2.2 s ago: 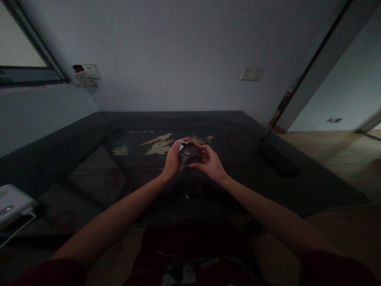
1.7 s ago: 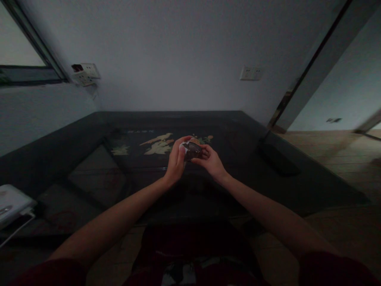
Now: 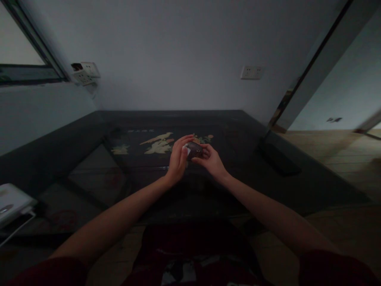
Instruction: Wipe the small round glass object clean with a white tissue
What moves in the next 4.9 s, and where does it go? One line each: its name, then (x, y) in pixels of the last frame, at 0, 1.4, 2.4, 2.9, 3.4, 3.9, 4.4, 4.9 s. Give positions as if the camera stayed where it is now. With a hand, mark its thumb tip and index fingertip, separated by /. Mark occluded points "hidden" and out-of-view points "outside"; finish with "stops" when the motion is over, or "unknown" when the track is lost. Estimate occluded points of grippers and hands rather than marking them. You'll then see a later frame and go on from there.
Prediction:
white tissue: (187, 150) (182, 162) (182, 165) (192, 161) (191, 163) (186, 158) stops
left hand: (187, 148)/(194, 141) (180, 140)/(192, 140) (184, 146)/(193, 143) (183, 148)/(191, 145) (184, 147)/(186, 141) (180, 141)/(187, 134) (179, 139)/(187, 134) (177, 143)/(185, 136)
right hand: (191, 161)/(199, 148) (189, 164)/(196, 147) (191, 163)/(192, 144) (195, 152)/(196, 145) (189, 160)/(196, 140) (198, 152)/(202, 136) (201, 149)/(196, 142) (197, 154)/(191, 139)

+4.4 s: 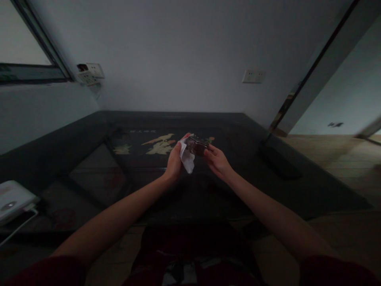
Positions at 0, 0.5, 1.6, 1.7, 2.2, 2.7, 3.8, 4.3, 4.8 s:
small round glass ashtray: (198, 145) (194, 150) (193, 153) (197, 150) (192, 153) (199, 150) (192, 153) (195, 150) (191, 155)
left hand: (182, 140)/(190, 135) (180, 145)/(188, 137) (181, 142)/(193, 140) (184, 147)/(193, 139) (181, 140)/(194, 142) (194, 156)/(198, 141) (180, 141)/(192, 141) (184, 148)/(192, 141) (184, 142)/(193, 143)
right hand: (203, 151)/(198, 144) (200, 155)/(193, 141) (194, 166)/(194, 145) (194, 165)/(194, 145) (194, 164)/(199, 145) (196, 159)/(201, 146) (193, 167)/(202, 150) (193, 161)/(202, 150) (190, 169)/(200, 150)

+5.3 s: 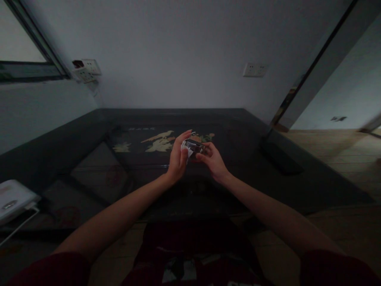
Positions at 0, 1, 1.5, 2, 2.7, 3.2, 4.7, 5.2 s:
white tissue: (187, 149) (187, 149) (185, 151) (185, 156) (190, 151) (183, 163) (190, 150) (184, 157)
left hand: (186, 150)/(191, 136) (184, 143)/(193, 139) (180, 141)/(190, 139) (183, 142)/(191, 141) (190, 151)/(194, 139) (182, 141)/(193, 143) (188, 146)/(192, 137) (179, 141)/(188, 140)
right hand: (195, 155)/(202, 147) (193, 158)/(201, 149) (191, 163)/(201, 148) (190, 165)/(200, 147) (192, 159)/(203, 147) (190, 167)/(199, 148) (192, 157)/(202, 149) (189, 162)/(199, 149)

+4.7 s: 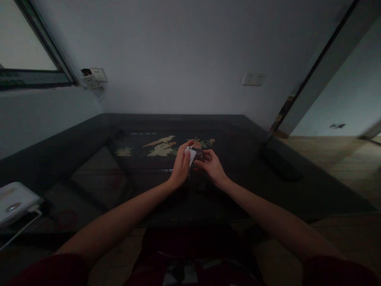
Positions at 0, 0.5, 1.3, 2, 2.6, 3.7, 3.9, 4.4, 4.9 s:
small round glass ashtray: (198, 155) (192, 157) (191, 158) (191, 157) (200, 151) (205, 150) (202, 155) (214, 152) (212, 154)
white tissue: (191, 155) (185, 162) (183, 165) (184, 166) (192, 154) (188, 158) (187, 150) (203, 156) (204, 157)
left hand: (189, 151)/(193, 143) (181, 146)/(189, 145) (182, 144)/(193, 145) (183, 144)/(193, 145) (199, 157)/(193, 139) (183, 150)/(190, 146) (182, 142)/(189, 137) (198, 167)/(209, 151) (202, 168)/(213, 149)
right hand: (193, 162)/(202, 154) (190, 167)/(199, 154) (191, 168)/(200, 154) (190, 169)/(200, 153) (201, 152)/(205, 149) (212, 144)/(209, 145) (208, 146)/(203, 148) (221, 142)/(211, 143) (215, 143)/(205, 146)

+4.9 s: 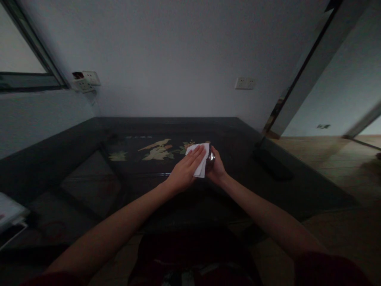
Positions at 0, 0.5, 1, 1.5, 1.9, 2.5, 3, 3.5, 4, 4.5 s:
white tissue: (199, 160) (203, 167) (199, 158) (201, 166) (199, 161) (200, 168) (197, 160) (200, 167) (198, 163) (199, 161)
left hand: (198, 171)/(208, 152) (199, 176)/(213, 162) (195, 170)/(208, 151) (199, 176)/(211, 163) (195, 171)/(208, 154) (198, 176)/(211, 163) (194, 168)/(205, 153) (199, 176)/(211, 162) (197, 172)/(207, 158) (195, 170)/(207, 153)

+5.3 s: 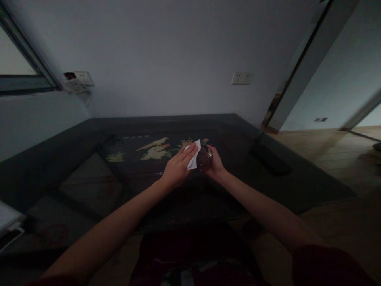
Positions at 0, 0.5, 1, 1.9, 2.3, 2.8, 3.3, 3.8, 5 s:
small round glass ashtray: (204, 156) (202, 159) (209, 150) (209, 152) (205, 156) (201, 160) (205, 153) (201, 160) (203, 156)
white tissue: (193, 155) (194, 157) (192, 157) (194, 159) (199, 164) (193, 157) (193, 162) (196, 159) (200, 163)
left hand: (190, 163)/(200, 148) (193, 166)/(203, 150) (191, 164)/(199, 150) (193, 167)/(203, 153) (200, 176)/(210, 160) (192, 164)/(201, 151) (194, 172)/(202, 157) (195, 167)/(206, 152) (199, 174)/(211, 159)
right hand: (207, 146)/(199, 151) (203, 148)/(197, 152) (215, 141)/(205, 143) (214, 142)/(205, 145) (205, 148)/(200, 151) (204, 149)/(197, 153) (211, 144)/(203, 147) (203, 151)/(197, 154) (209, 147)/(203, 150)

